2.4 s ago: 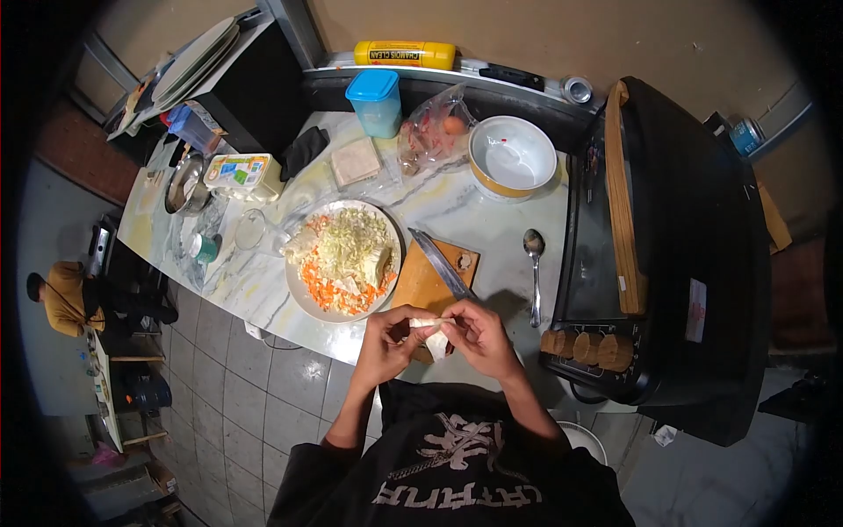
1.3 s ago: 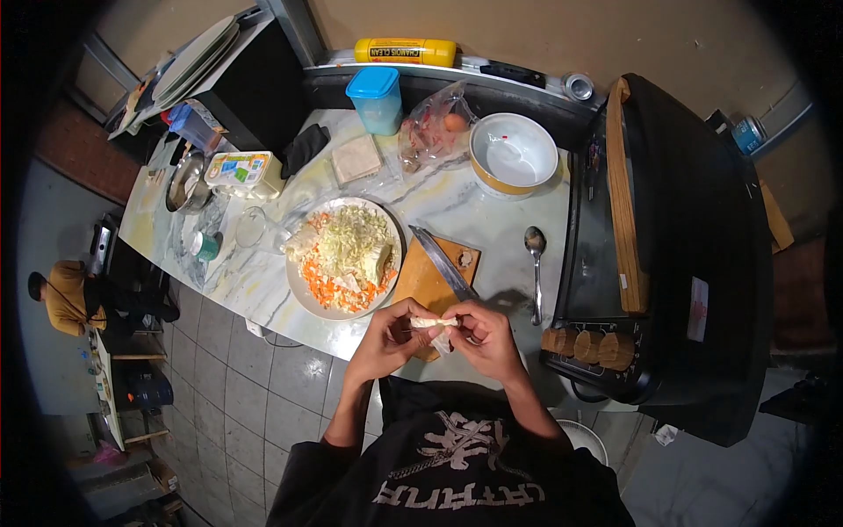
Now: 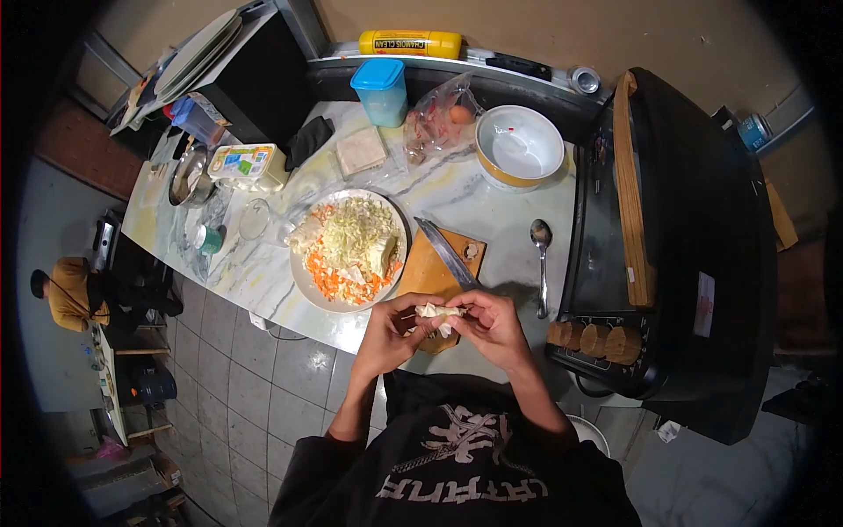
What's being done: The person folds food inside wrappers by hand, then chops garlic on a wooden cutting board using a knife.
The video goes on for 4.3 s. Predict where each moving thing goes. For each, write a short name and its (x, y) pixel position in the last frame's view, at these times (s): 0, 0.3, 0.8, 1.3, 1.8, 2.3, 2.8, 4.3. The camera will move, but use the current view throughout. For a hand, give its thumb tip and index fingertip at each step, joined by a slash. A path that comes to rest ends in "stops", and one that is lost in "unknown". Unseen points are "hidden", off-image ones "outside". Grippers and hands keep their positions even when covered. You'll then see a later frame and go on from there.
pale rolled dumpling wrapper: (439, 314) (439, 314) (441, 315) (443, 310) (443, 315) (446, 312) (444, 313) (450, 300)

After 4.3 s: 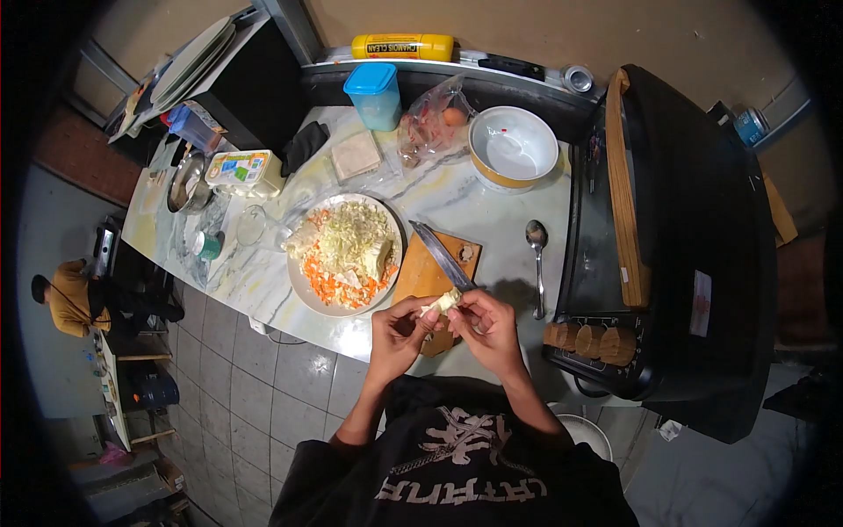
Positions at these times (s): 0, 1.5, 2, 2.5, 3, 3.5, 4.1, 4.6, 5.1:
pale rolled dumpling wrapper: (444, 303) (444, 312) (448, 313) (452, 316) (449, 316) (439, 315) (432, 310) (426, 302) (427, 290)
left hand: (436, 313)/(440, 299) (433, 324)/(435, 300) (437, 330)/(442, 303) (438, 329)/(442, 313) (438, 324)/(443, 313) (435, 325)/(437, 313) (431, 319)/(431, 304) (419, 311)/(422, 291) (416, 301)/(419, 283)
right hand: (451, 315)/(453, 308) (443, 322)/(440, 315) (445, 315)/(445, 314) (446, 324)/(444, 316) (446, 322)/(453, 303) (441, 325)/(442, 321) (438, 320)/(435, 312) (440, 321)/(437, 298) (470, 306)/(475, 287)

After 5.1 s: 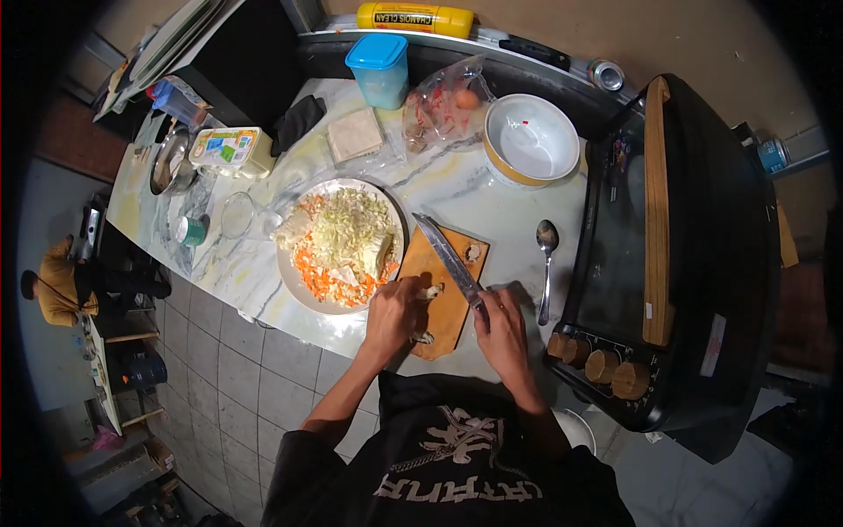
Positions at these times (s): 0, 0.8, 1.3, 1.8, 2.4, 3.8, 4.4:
pale rolled dumpling wrapper: (429, 292) (431, 296) (428, 296) (424, 298) (424, 299) (418, 305) (419, 316)
kitchen knife: (453, 261) (455, 260) (458, 282) (455, 282) (448, 283) (447, 272) (446, 275)
left hand: (417, 303)/(421, 284) (427, 305)/(422, 295) (414, 312)/(426, 301) (425, 318)/(424, 309) (420, 307)/(419, 298) (422, 310)/(415, 288) (426, 323)/(422, 300)
right hand: (475, 313)/(481, 294) (478, 321)/(488, 313) (471, 332)/(481, 331) (468, 331)/(478, 330) (466, 329)/(478, 328) (451, 318)/(466, 312) (435, 329)/(438, 318)

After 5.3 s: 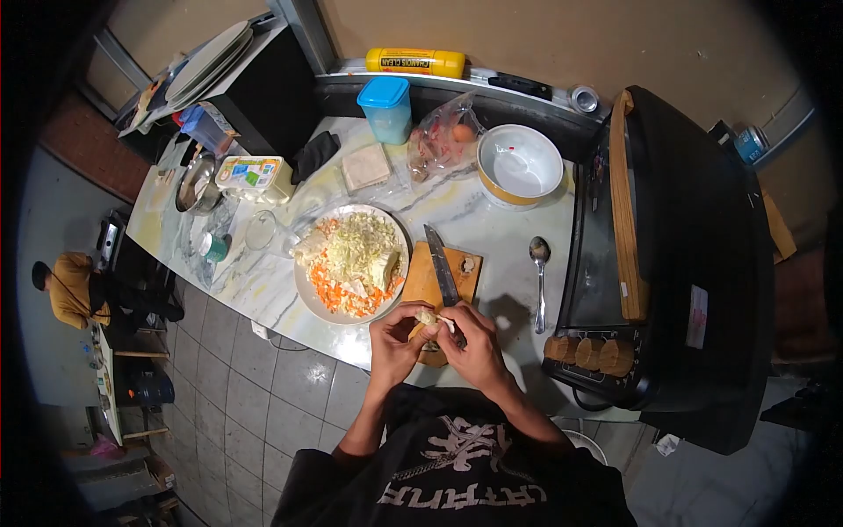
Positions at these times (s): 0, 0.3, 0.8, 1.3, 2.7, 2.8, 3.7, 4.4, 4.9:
left hand: (436, 327)/(430, 309) (435, 322)/(432, 311) (427, 315)/(428, 297) (427, 313)/(428, 294) (430, 317)/(431, 305) (430, 319)/(431, 308) (433, 319)/(433, 308) (428, 327)/(429, 315) (427, 333)/(427, 318)

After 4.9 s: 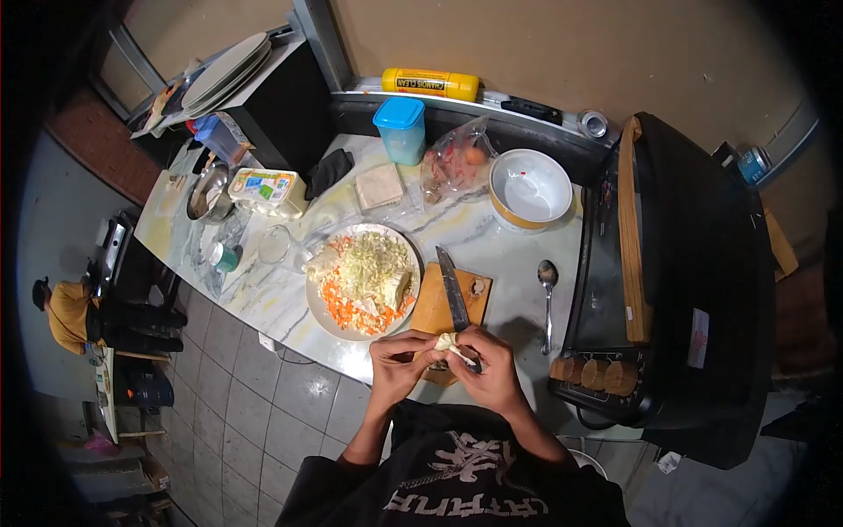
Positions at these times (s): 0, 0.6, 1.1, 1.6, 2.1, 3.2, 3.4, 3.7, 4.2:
pale rolled dumpling wrapper: (448, 343) (456, 343) (461, 348) (464, 331) (470, 331) (444, 333) stops
left hand: (440, 353)/(440, 339) (449, 358)/(452, 338) (447, 360)/(454, 339) (451, 353)/(455, 329) (457, 359)/(463, 335) (441, 342)/(443, 329) (437, 337)/(436, 325) (434, 340)/(431, 328) (436, 345)/(431, 321)
right hand: (449, 351)/(453, 345) (458, 352)/(464, 348) (461, 358)/(465, 355) (462, 346)/(464, 340) (466, 342)/(463, 336) (449, 345)/(461, 324) (446, 342)/(454, 321) (441, 340)/(448, 325) (437, 337)/(444, 327)

